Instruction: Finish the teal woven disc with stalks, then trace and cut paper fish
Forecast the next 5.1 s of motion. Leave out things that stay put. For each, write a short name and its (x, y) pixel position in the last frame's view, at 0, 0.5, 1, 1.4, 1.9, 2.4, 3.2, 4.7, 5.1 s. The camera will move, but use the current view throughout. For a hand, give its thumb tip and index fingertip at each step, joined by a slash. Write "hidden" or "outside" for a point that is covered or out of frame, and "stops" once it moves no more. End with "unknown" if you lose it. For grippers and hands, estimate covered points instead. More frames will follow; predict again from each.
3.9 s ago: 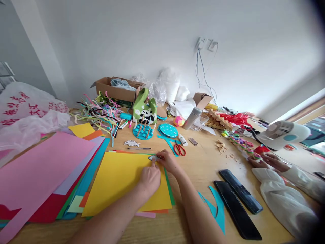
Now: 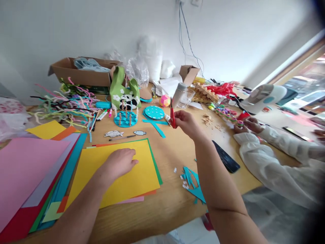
red-handled scissors: (173, 117) (171, 174) (204, 201) (194, 187) (179, 158) (190, 147) (153, 138) (150, 136) (149, 135)
bunch of teal paper scraps: (193, 183) (193, 183) (193, 183) (192, 176) (180, 152) stops
left hand: (136, 161)/(135, 158) (128, 145)/(128, 140) (127, 144)/(127, 138) (128, 145)/(128, 140) (129, 145)/(129, 140) (127, 144)/(128, 139) (132, 147)/(133, 142) (129, 145)/(134, 139) (127, 144)/(133, 137)
right hand: (172, 121)/(172, 119) (166, 175)/(170, 176) (200, 202)/(203, 187) (186, 190)/(195, 176) (174, 160)/(178, 152) (186, 145)/(185, 140) (149, 140)/(152, 140) (144, 140)/(148, 138) (144, 140)/(147, 137)

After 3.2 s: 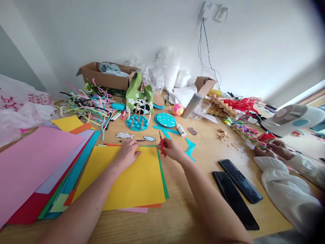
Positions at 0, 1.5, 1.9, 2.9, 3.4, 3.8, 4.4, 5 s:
red-handled scissors: (162, 146) (160, 143) (160, 142) (173, 155) (170, 157) (168, 156) (168, 156) (166, 156)
right hand: (159, 147)/(161, 147) (153, 146)/(157, 144) (154, 146)/(157, 144) (170, 158)/(173, 159) (166, 159)/(172, 162) (165, 159)/(170, 161) (166, 158)/(170, 161) (164, 157)/(167, 161)

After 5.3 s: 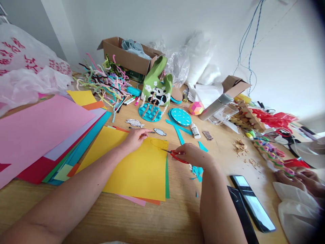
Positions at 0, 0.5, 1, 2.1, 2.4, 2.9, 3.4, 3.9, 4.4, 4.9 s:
red-handled scissors: (174, 155) (173, 154) (172, 154) (169, 153) (168, 153) (168, 153) (167, 153) (168, 155) (166, 153) (164, 153)
right hand: (175, 154)/(177, 160) (172, 155)/(173, 158) (173, 153)/(172, 156) (169, 153)/(171, 159) (167, 153)/(172, 159) (167, 154)/(171, 157) (167, 154)/(171, 159) (166, 155)/(170, 156) (164, 154)/(169, 157) (162, 154)/(169, 156)

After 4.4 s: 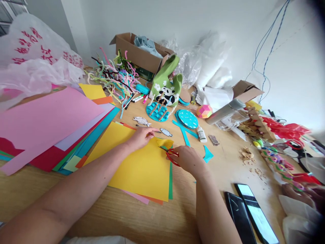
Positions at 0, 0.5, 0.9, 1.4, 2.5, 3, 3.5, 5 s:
red-handled scissors: (171, 154) (170, 154) (169, 154) (168, 153) (167, 152) (178, 160) (162, 162) (161, 163)
right hand: (169, 155)/(175, 158) (168, 154)/(174, 157) (168, 153)/(172, 157) (167, 153)/(170, 157) (166, 152)/(170, 157) (179, 160)/(180, 162) (161, 161)/(163, 166) (161, 164)/(162, 168)

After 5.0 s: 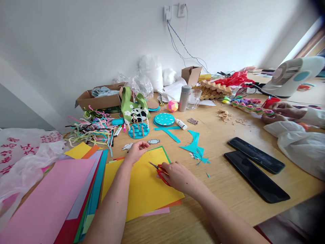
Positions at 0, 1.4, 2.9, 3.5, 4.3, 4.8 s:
red-handled scissors: (160, 171) (161, 173) (151, 166) (151, 165) stops
small yellow paper piece: (156, 153) (157, 154) (150, 151) (151, 149) stops
left hand: (146, 151)/(150, 147) (149, 152)/(154, 152) (148, 151)/(150, 150) stops
right hand: (160, 171)/(165, 173) (160, 173)/(164, 175) (149, 165)/(157, 167) (149, 163)/(157, 168) (149, 163)/(156, 169) (148, 162)/(155, 166)

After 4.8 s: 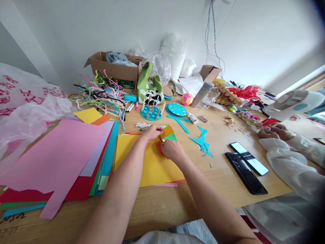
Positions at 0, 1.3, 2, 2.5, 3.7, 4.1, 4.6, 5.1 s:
red-handled scissors: (160, 145) (158, 144) (167, 157) (166, 164) stops
small yellow paper piece: (167, 131) (167, 132) (166, 131) (170, 129) (173, 119) (173, 119) stops
left hand: (165, 133)/(166, 132) (165, 132)/(166, 132) (165, 131)/(165, 131) (166, 132)/(165, 132) (169, 125)/(168, 126) (168, 111)/(164, 111) (172, 128)/(172, 126) (153, 154)/(156, 150)
right hand: (162, 143)/(164, 148) (161, 141)/(163, 146) (167, 155)/(172, 158) (172, 135)/(173, 134) (174, 120)/(175, 122) (174, 121)/(174, 123) (175, 121)/(173, 122) (167, 129)/(165, 125)

